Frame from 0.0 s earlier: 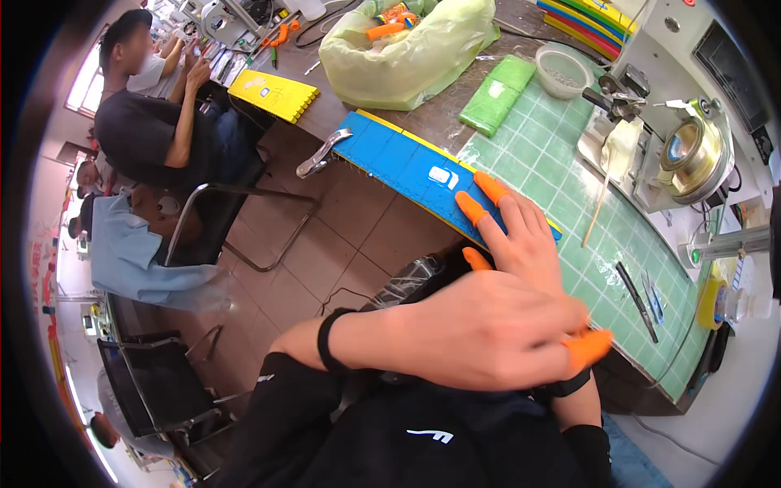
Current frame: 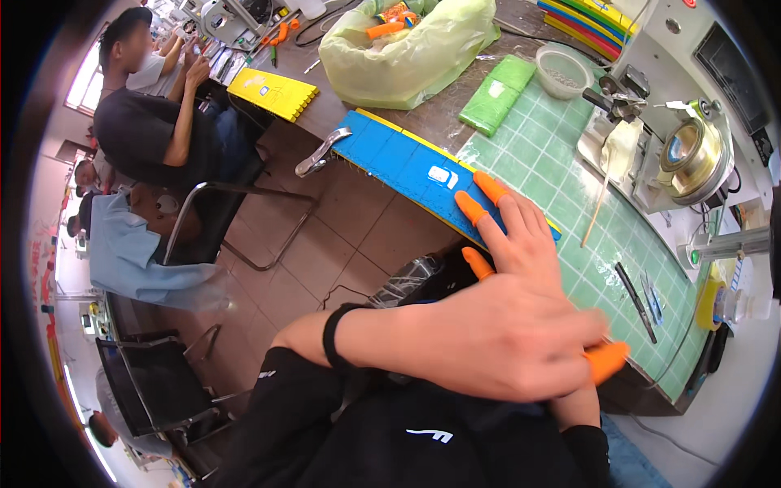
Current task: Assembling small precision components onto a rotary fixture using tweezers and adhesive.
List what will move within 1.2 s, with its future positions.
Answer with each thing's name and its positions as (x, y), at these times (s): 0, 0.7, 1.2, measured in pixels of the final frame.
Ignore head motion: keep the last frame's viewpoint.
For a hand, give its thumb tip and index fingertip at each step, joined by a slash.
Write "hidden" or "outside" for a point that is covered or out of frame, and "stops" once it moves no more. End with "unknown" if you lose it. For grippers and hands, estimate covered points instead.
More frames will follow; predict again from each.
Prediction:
left hand: (561, 353)/(577, 335) (645, 358)/(650, 343) unknown
right hand: (479, 250)/(466, 200) (468, 238)/(457, 196) (455, 234)/(450, 189)

